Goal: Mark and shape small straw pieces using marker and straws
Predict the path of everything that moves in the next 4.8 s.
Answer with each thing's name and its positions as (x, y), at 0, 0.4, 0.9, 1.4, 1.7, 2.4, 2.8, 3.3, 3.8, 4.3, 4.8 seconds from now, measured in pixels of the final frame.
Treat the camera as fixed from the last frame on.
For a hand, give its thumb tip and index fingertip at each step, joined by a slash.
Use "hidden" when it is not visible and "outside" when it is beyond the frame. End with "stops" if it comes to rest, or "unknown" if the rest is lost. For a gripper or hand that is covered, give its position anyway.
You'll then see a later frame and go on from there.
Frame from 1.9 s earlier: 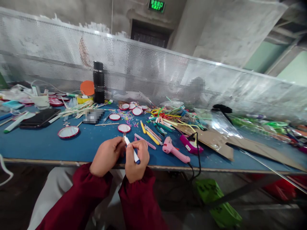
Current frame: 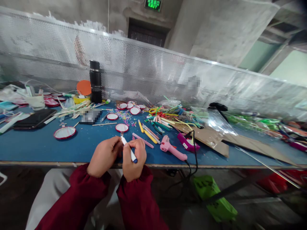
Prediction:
white marker with blue end: (129, 149) (129, 149) (129, 149) (129, 150) (129, 149) (135, 149) (134, 148) (135, 148) (132, 145) stops
small beige straw piece: (121, 135) (122, 135) (121, 135) (121, 135) (121, 135) (121, 137) (120, 137) (117, 145) (115, 151) (116, 150) (116, 137)
left hand: (122, 142)/(120, 149) (122, 142)/(119, 149) (122, 142)/(119, 149) (121, 142)/(119, 149) (122, 142)/(119, 149) (122, 141)/(121, 149) (122, 140)/(121, 147) (118, 148)/(116, 146) (116, 156)/(118, 156) (116, 159)/(117, 149) (119, 142)/(120, 142)
right hand: (129, 144)/(128, 150) (129, 144)/(128, 150) (129, 144)/(128, 149) (129, 144)/(128, 151) (129, 143)/(127, 149) (131, 142)/(130, 144) (129, 142)/(130, 139) (131, 142)/(129, 138) (127, 141)/(128, 143) (130, 140)/(125, 137) (128, 137)/(129, 137)

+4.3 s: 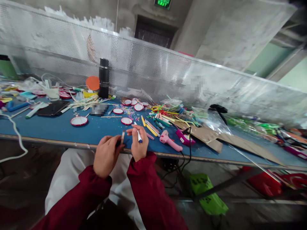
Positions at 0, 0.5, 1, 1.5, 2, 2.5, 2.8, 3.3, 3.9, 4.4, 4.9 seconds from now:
white marker with blue end: (139, 135) (138, 134) (136, 135) (151, 118) (144, 120) (146, 120) (150, 122) (150, 121) (148, 124) stops
small beige straw piece: (123, 137) (123, 127) (125, 129) (133, 117) (133, 120) (133, 120) (137, 121) stops
left hand: (123, 144)/(123, 137) (125, 131)/(126, 131) (127, 132)/(125, 137) (136, 121)/(133, 125) (137, 118)/(133, 123) (138, 118)/(135, 125) (142, 118)/(139, 126) (142, 120)/(140, 127) stops
right hand: (136, 129)/(131, 127) (133, 127)/(134, 127) (130, 128)/(130, 128) (142, 110)/(142, 113) (136, 117)/(137, 117) (139, 118)/(140, 117) (143, 119)/(144, 117) (143, 119)/(144, 118) (142, 121)/(143, 121) stops

